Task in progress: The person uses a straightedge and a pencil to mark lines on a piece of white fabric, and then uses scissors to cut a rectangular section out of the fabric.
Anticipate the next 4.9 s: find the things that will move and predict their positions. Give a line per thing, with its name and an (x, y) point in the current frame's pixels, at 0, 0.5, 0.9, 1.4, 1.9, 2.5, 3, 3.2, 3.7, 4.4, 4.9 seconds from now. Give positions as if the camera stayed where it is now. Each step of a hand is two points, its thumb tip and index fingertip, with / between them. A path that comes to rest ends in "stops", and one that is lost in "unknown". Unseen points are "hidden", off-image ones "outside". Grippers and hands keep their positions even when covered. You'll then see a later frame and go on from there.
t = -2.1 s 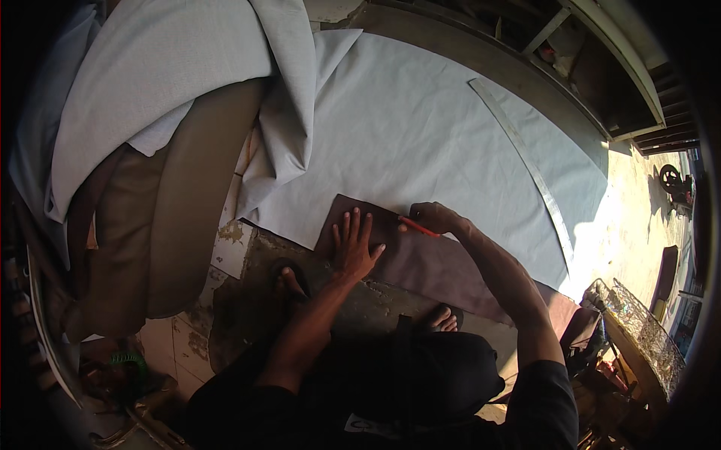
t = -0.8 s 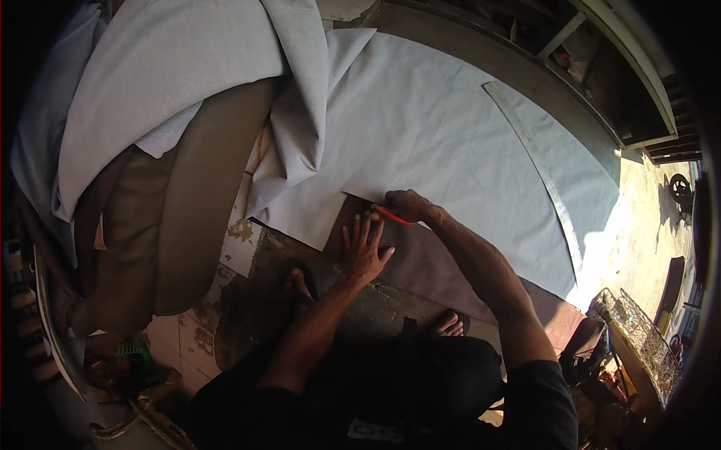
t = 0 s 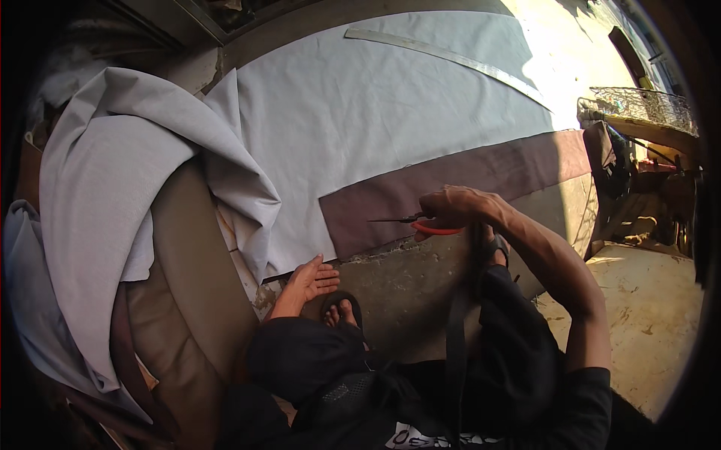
orange-handled scissors: (419, 223) (357, 301) (354, 298) (357, 289) (356, 289) (354, 289) (351, 280) (350, 276) (349, 261) (339, 247) (334, 234)
left hand: (322, 258)/(330, 271) (315, 246)/(324, 254) (332, 246)/(334, 253) (336, 249)/(339, 253) (339, 251)/(339, 252) (334, 253)/(336, 253) (335, 253)/(338, 254) (336, 254)/(339, 254) (334, 254)/(337, 255) (330, 253)/(337, 247) (324, 253)/(334, 247)
right hand: (412, 235)/(436, 220) (351, 303)/(365, 306) (345, 295)/(357, 305) (344, 286)/(357, 294) (345, 287)/(357, 293) (343, 284)/(354, 290) (340, 275)/(352, 283) (339, 270)/(350, 281) (336, 258)/(346, 266) (327, 240)/(339, 253) (322, 230)/(336, 247)

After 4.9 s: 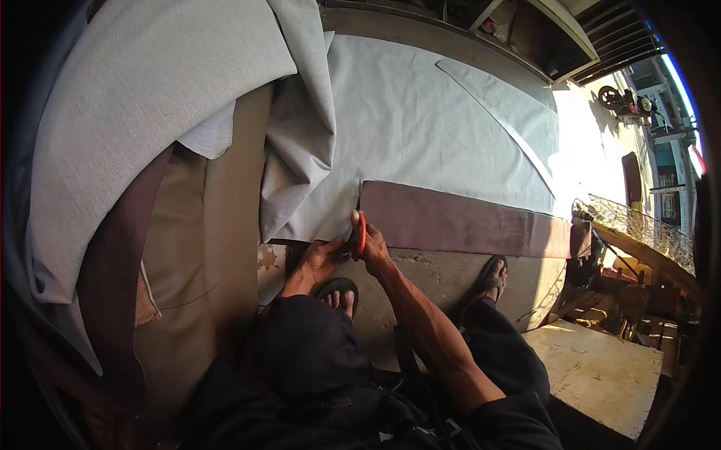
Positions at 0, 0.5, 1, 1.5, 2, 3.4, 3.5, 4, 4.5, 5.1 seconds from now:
orange-handled scissors: (360, 222) (362, 215) (361, 209) (368, 212) (416, 198) (505, 292) (477, 329) hidden hidden hidden
maroon fabric strip with white backing: (469, 224) (469, 224) (469, 224) (469, 224) (469, 224) (471, 226) (471, 227) (480, 227) (496, 226) (498, 207)
left hand: (337, 237)/(346, 235) (337, 238)/(343, 233) (333, 234)/(343, 232) (325, 220)/(331, 211) (309, 196)/(319, 189) (366, 200)/(343, 193) (369, 207)/(346, 200) (319, 198)/(326, 190) (334, 149)/(334, 116) (548, 217)/(539, 215)
right hand: (355, 213)/(353, 235) (355, 206)/(353, 230) (356, 201)/(353, 226) (361, 202)/(359, 222) (405, 204)/(421, 198) (495, 287)/(502, 295) (474, 323)/(479, 335) (482, 275)/(495, 269) (478, 230)/(494, 227) (542, 231)/(538, 213)

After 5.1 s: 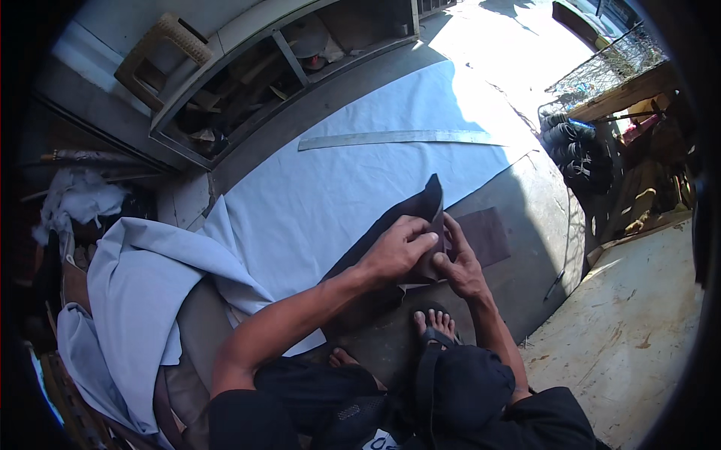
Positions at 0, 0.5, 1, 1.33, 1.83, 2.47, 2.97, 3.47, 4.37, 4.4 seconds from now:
long metal straightedge: (406, 136) (406, 136) (402, 133) (415, 70) (522, 85) (551, 228) stops
large white fabric sheet: (332, 202) (332, 202) (301, 221) (294, 191) (163, 272) stops
maroon fabric strip with white backing: (400, 247) (456, 273) (456, 273) (456, 273) (456, 273) (456, 273) (434, 275) (357, 212) (325, 271) (344, 266)
maroon fabric strip with white backing: hidden hidden hidden hidden hidden hidden hidden (435, 237) (393, 242) (401, 239)
left hand: (429, 235)/(432, 231) (365, 280)/(358, 250) (371, 273)/(374, 259) (335, 233)/(346, 222) unknown
right hand: (450, 241)/(444, 218) (454, 157)/(457, 141) (439, 151)/(445, 143) (490, 138)/(500, 134) (543, 165)/(557, 162) (453, 266)/(451, 224) (477, 258)/(486, 251) (440, 214)/(445, 190) (388, 273)/(386, 254) (382, 290)/(376, 269)

